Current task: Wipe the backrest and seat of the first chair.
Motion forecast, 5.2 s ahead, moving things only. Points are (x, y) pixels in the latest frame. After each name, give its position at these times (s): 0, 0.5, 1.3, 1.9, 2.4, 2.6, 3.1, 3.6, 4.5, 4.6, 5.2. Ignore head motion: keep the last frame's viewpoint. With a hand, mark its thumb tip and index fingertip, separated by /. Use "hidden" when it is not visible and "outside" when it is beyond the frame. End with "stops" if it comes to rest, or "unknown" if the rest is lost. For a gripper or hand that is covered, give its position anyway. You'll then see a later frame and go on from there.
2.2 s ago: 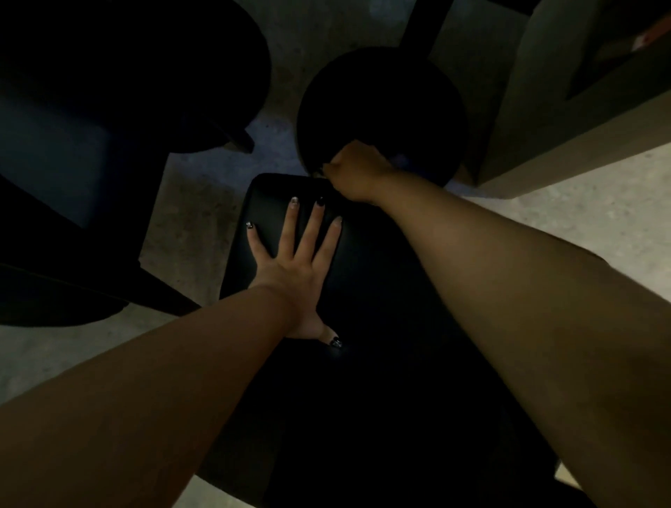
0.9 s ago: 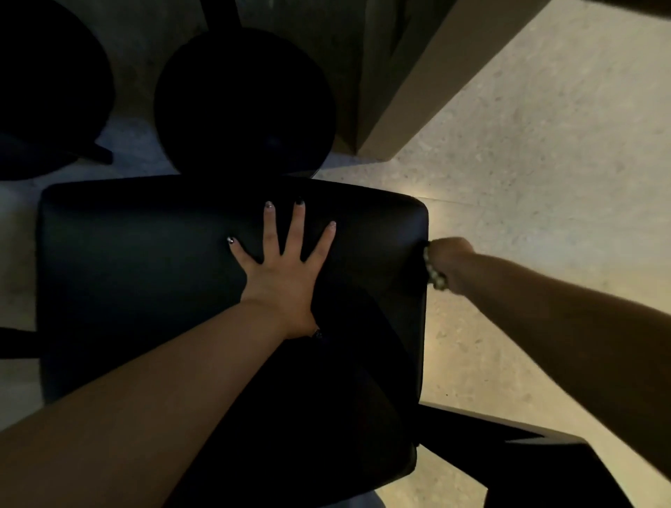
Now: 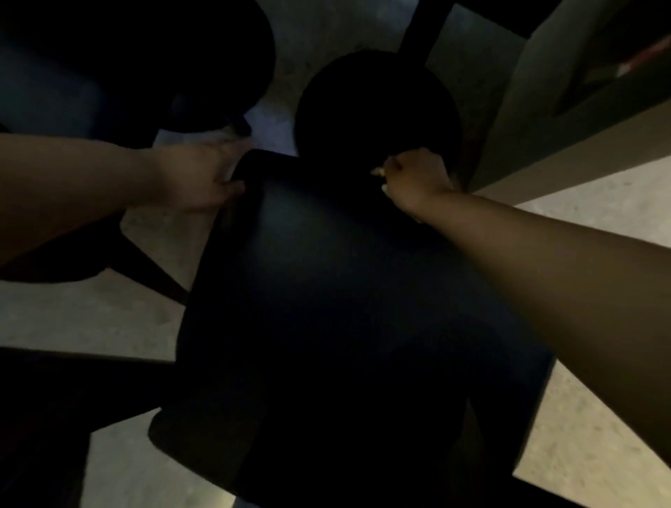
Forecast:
checkered cloth: (382, 176) hidden hidden (238, 146) (328, 161) (269, 150) (329, 158) (394, 184) (465, 211) (508, 233) (576, 273)
left hand: (243, 186)/(245, 138) (136, 152)/(170, 173) (141, 145)/(181, 167) (205, 188)/(210, 181) (301, 257)/(231, 166) (304, 258)/(231, 163) (303, 283)/(257, 168) (305, 284)/(288, 163) (364, 308)/(359, 199) (363, 307)/(358, 198) (342, 291)/(363, 196)
right hand: (387, 165)/(391, 175) (207, 167)/(211, 159) (158, 300)/(163, 298) (250, 157)/(249, 147) (335, 193)/(334, 155) (282, 172)/(269, 138) (334, 187)/(327, 142) (378, 216)/(377, 176) (446, 243)/(450, 206) (483, 262)/(488, 226) (556, 290)/(582, 272)

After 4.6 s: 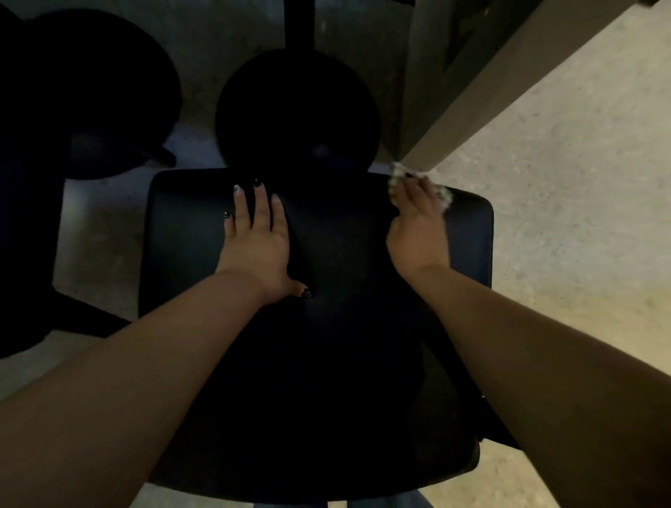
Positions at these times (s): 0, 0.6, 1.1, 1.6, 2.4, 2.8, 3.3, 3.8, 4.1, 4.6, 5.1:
checkered cloth: (417, 186) (484, 205) (208, 192) (141, 257) (211, 175) (187, 263) (238, 239) (288, 190) (310, 172) (451, 213) (446, 276)
left hand: (307, 290)/(273, 192) (283, 281)/(277, 189) (131, 285)/(132, 252) (123, 287)/(136, 271) (133, 230)/(162, 251) (160, 235)/(163, 223) (208, 239)/(161, 172) (252, 265)/(215, 169) (300, 262)/(269, 180) (370, 311)/(366, 215) (383, 332)/(411, 247)
right hand: (403, 218)/(400, 185) (471, 224)/(490, 203) (226, 232)/(204, 195) (166, 282)/(130, 270) (220, 219)/(199, 175) (207, 288)/(172, 261) (261, 274)/(226, 246) (294, 229)/(276, 191) (305, 216)/(297, 165) (477, 250)/(451, 208) (459, 304)/(433, 287)

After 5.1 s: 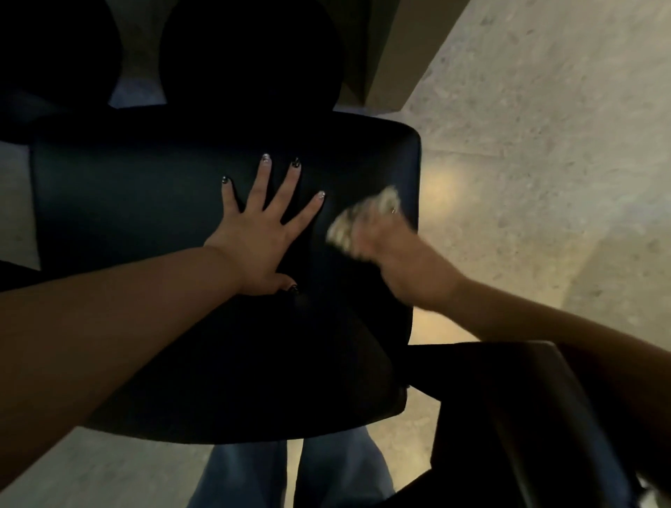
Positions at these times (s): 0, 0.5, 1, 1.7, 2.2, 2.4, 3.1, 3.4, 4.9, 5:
checkered cloth: (362, 220) (331, 170) (304, 148) (241, 217) (200, 215) (245, 98) (180, 128) (132, 180) (55, 215) (54, 190)
left hand: (298, 283)/(316, 188) (298, 286)/(277, 170) (297, 285)/(239, 174) (217, 274)/(174, 167) (177, 270)/(163, 161) (108, 271)/(121, 163) (96, 272)/(90, 141) (66, 261)/(45, 139) (49, 230)/(32, 162) (49, 232)/(41, 192)
right hand: (374, 249)/(350, 232) (353, 206)/(330, 187) (323, 194)/(296, 162) (269, 239)/(252, 234) (240, 248)/(192, 220) (271, 143)/(238, 88) (192, 180)/(164, 125) (167, 208)/(135, 189) (85, 259)/(48, 239) (87, 216)/(51, 194)

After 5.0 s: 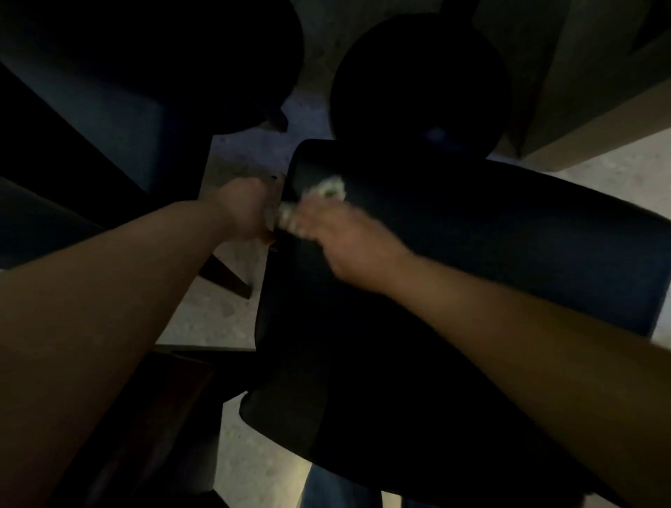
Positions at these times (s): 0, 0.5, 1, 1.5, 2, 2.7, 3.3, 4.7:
checkered cloth: (308, 206) (310, 292) (305, 354) (345, 359) (425, 301) (481, 297) (563, 315) outside
left hand: (274, 238)/(269, 198) (278, 269)/(296, 177) (308, 268)/(376, 206) (309, 264)/(364, 196) (323, 278)/(367, 196) (408, 350)/(423, 247) (408, 353)/(421, 249) outside
right hand: (327, 236)/(302, 209) (334, 327)/(307, 305) (326, 384)/(293, 361) (367, 394)/(336, 368) (447, 329)/(423, 311) (512, 320)/(482, 306) (601, 341)/(558, 322) outside

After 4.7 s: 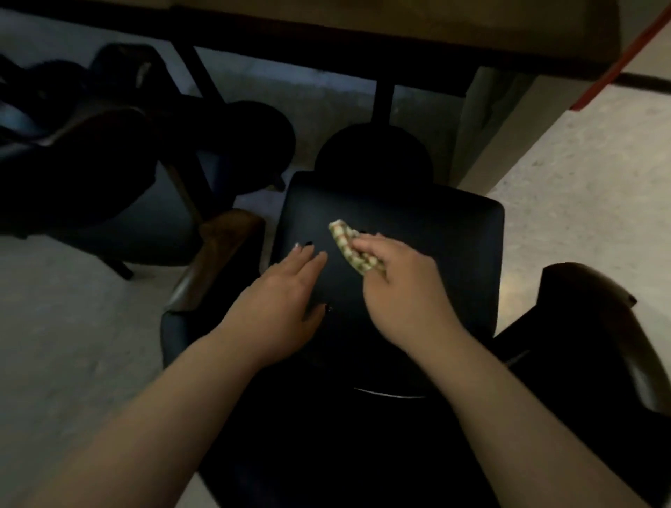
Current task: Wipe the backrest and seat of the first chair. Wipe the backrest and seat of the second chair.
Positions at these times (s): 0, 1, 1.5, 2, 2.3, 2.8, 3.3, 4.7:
checkered cloth: (354, 249) (329, 294) (129, 329) (201, 366) (269, 372) (286, 388) (291, 371) (314, 312)
left hand: (326, 304)/(324, 244) (291, 283)/(302, 263) (81, 332)/(70, 328) (178, 375)/(172, 367) (258, 368)/(259, 353) (268, 394)/(266, 367) (272, 376)/(267, 364) (283, 347)/(292, 336)
right hand: (374, 269)/(350, 234) (310, 303)/(287, 276) (211, 458)/(220, 379) (253, 442)/(242, 431) (278, 382)/(280, 352) (278, 379)/(287, 356) (290, 357)/(291, 347) (303, 327)/(295, 303)

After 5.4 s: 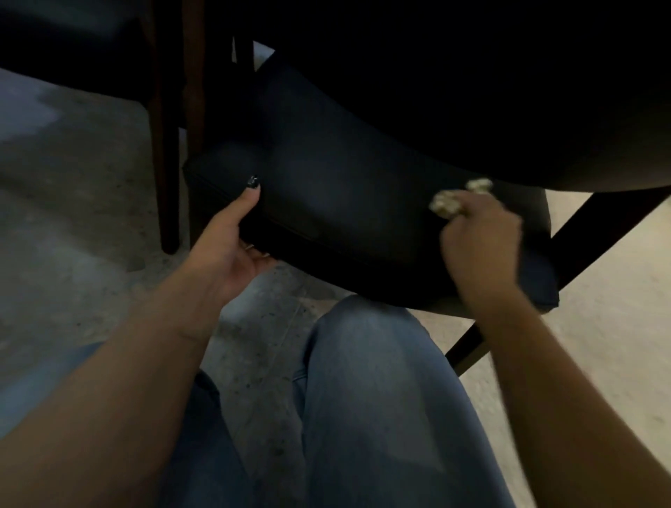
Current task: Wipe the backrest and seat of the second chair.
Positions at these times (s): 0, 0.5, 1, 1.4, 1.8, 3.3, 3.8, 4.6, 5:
checkered cloth: (459, 200) (318, 182) (211, 150) hidden hidden outside outside outside outside
black padded chair with wooden arms: (393, 168) (393, 168) (393, 168) (393, 168) (393, 168) (385, 168) (371, 146) (376, 126) (379, 113)
left hand: (262, 189)/(270, 196) (229, 182)/(256, 193) (148, 163)/(169, 160) outside unknown
right hand: (470, 219)/(455, 197) (323, 215)/(304, 184) (227, 173)/(203, 133) unknown

